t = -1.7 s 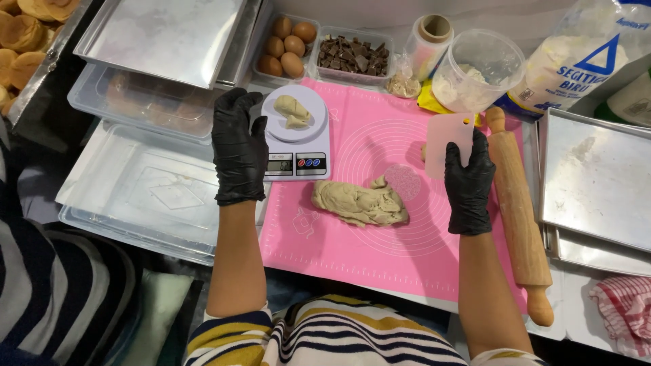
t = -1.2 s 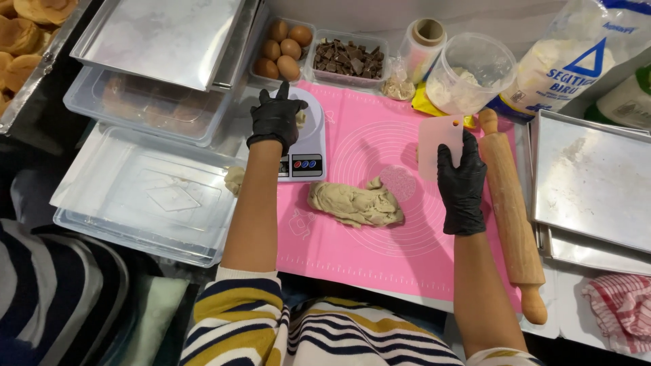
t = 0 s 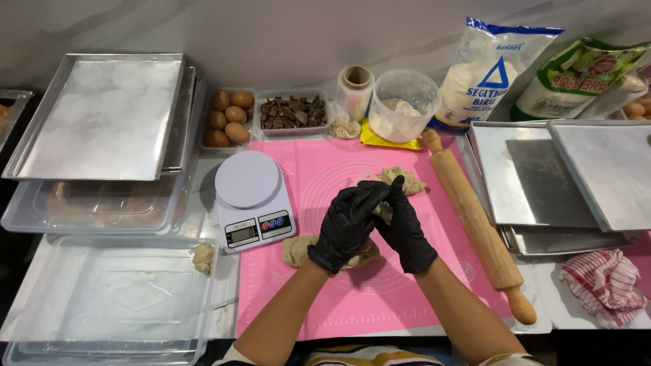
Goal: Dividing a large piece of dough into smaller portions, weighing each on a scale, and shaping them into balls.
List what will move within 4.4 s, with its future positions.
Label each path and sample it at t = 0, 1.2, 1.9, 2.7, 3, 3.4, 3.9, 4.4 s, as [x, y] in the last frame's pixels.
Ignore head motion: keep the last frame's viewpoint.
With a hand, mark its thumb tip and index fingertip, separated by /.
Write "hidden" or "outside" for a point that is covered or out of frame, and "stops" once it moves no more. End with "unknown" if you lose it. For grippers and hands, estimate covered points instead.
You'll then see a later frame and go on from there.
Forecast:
pink plastic dough scraper: [364, 182] [364, 182] [364, 182] [364, 182] [364, 182] [377, 202] [373, 200] [424, 157]
small dough ball: [382, 210] [313, 189] [307, 186] [163, 339] [188, 308] [199, 296] stops
left hand: [377, 213]/[382, 190] [327, 185]/[322, 170] [288, 168]/[307, 168] [142, 291]/[166, 310] [168, 290]/[180, 276] [186, 299]/[176, 282] [332, 268]/[326, 244] [350, 224]/[356, 217]
right hand: [386, 175]/[368, 185] [406, 179]/[357, 184] [415, 171]/[375, 178] [408, 171]/[374, 181] [406, 172]/[373, 182] [403, 172]/[387, 174] [384, 211]/[396, 180] [430, 171]/[437, 152]

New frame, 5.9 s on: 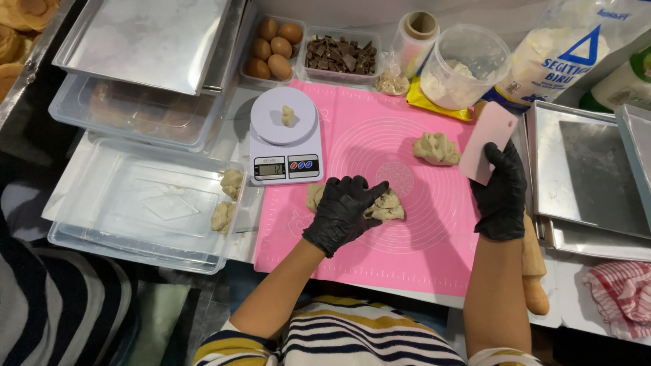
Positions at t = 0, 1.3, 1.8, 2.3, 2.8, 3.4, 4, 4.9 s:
pink plastic dough scraper: [487, 141] [382, 171] [381, 173] [404, 159] [455, 136] [453, 136] [452, 136] [377, 167]
left hand: [379, 221]/[385, 181] [378, 203]/[372, 167] [375, 208]/[373, 172] [379, 210]/[372, 177] [409, 187]/[403, 180] [282, 98]/[268, 93] [282, 94]/[273, 73] [369, 195]/[363, 170]
right hand: [487, 143]/[491, 126] [383, 188]/[391, 166] [385, 194]/[392, 167] [403, 157]/[427, 142] [457, 128]/[486, 124] [454, 127]/[484, 120] [458, 139]/[471, 121] [390, 179]/[390, 152]

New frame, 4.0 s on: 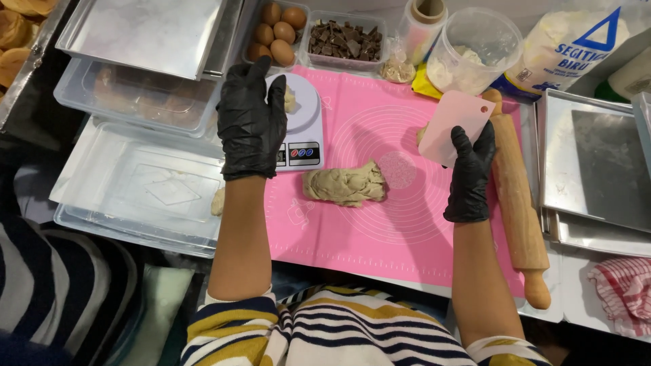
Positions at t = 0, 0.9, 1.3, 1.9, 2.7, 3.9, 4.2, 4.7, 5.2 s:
pink plastic dough scraper: [454, 127] [375, 156] [368, 154] [361, 157] [437, 134] [449, 133] stops
large lump of dough: [345, 184] [345, 184] [343, 184] [336, 184] [344, 202] stops
thin strip of dough: hidden hidden hidden hidden [414, 173] [269, 91] [267, 97] [267, 97] [273, 92]
left hand: [277, 81]/[267, 59] [367, 187]/[362, 161] [370, 187]/[363, 162] [367, 190]/[363, 168] [391, 151]/[392, 128] [268, 93]/[258, 89] [251, 89]/[249, 80] [255, 97]/[254, 84] [273, 96]/[271, 84]
right hand: [458, 130]/[473, 111] [388, 170]/[388, 142] [386, 174]/[382, 143] [374, 176]/[372, 146] [441, 133]/[449, 122] [451, 128]/[462, 119] [454, 129]/[460, 115] [456, 134]/[455, 119] [458, 134]/[457, 121]

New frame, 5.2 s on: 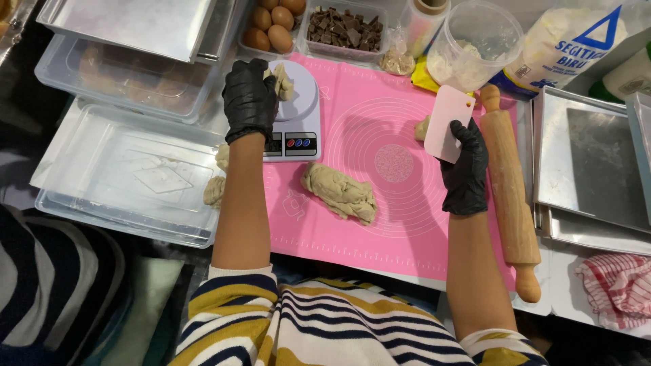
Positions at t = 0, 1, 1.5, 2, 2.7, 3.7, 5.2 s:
pink plastic dough scraper: [449, 123] [450, 122] [445, 123] [424, 130] [396, 144] [386, 139] [387, 142]
left hand: [269, 80]/[267, 67] [302, 82]/[311, 56] [392, 148]/[392, 139] [378, 153]/[382, 145] [379, 150]/[380, 133] [267, 76]/[274, 69] [265, 67]/[268, 50]
right hand: [456, 125]/[456, 112] [452, 115]/[460, 107] [446, 115]/[455, 106] [417, 132]/[441, 117] [399, 150]/[412, 133] [393, 141]/[406, 121] [394, 143]/[408, 123]

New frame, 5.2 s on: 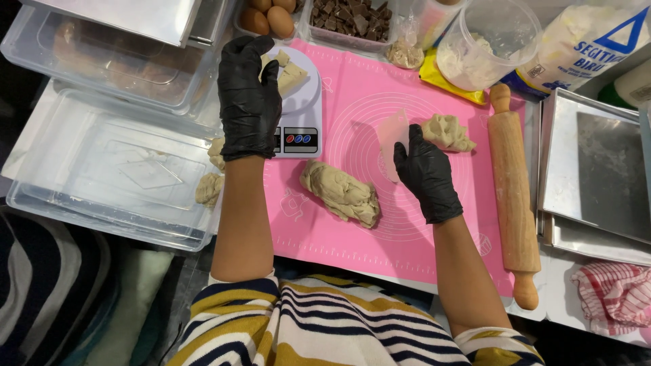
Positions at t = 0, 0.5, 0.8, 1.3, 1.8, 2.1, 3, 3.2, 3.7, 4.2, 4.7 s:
pink plastic dough scraper: [393, 143] [391, 143] [392, 143] [393, 143] [393, 144] [393, 145] [393, 142] [393, 143] [392, 143] [412, 134] [434, 126]
small portion of dough pieces: [288, 75] [288, 75] [288, 75] [288, 75] [296, 73] [300, 82] [286, 78] stops
left hand: [268, 62]/[272, 43] [278, 66]/[280, 55] [276, 61]/[276, 49] [284, 47]/[271, 34] [313, 87]/[296, 41] [303, 104]/[301, 70] [293, 77]/[269, 18] [291, 79]/[277, 9] [286, 81]/[280, 20] [354, 119]/[349, 91] [383, 129]/[391, 122]
right hand: [400, 145]/[416, 125] [398, 145]/[414, 126] [397, 146]/[414, 125] [400, 145]/[416, 125] [400, 145]/[416, 126] [399, 146]/[415, 126] [399, 144]/[416, 125] [399, 145]/[415, 125] [399, 144]/[415, 125] [407, 134]/[430, 116] [424, 114]/[451, 104]

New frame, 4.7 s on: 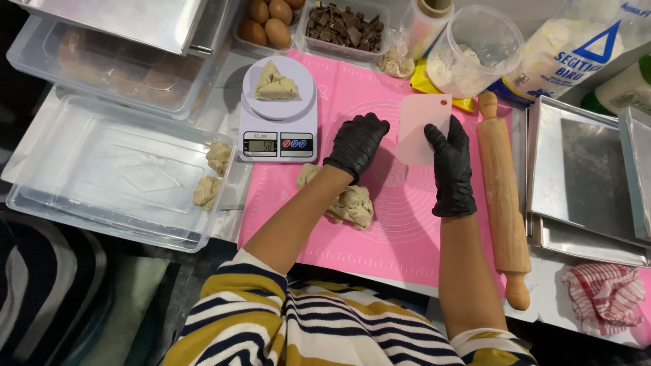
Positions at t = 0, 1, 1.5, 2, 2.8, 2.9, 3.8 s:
pink plastic dough scraper: [422, 129] [407, 133] [405, 133] [406, 134] [399, 136] [397, 137] [386, 146]
small portion of dough pieces: [275, 83] [275, 83] [275, 83] [281, 83] [290, 82] [290, 80] [369, 144]
left hand: [374, 135]/[382, 127] [251, 61]/[258, 37] [261, 65]/[265, 40] [303, 69]/[290, 60] [304, 84]/[280, 55] [307, 93]/[284, 61] [377, 122]/[379, 125]
right hand: [412, 118]/[438, 109] [414, 132]/[418, 117] [413, 131]/[418, 117] [413, 133]/[417, 118] [397, 133]/[421, 123] [399, 133]/[422, 123] [384, 146]/[401, 126]

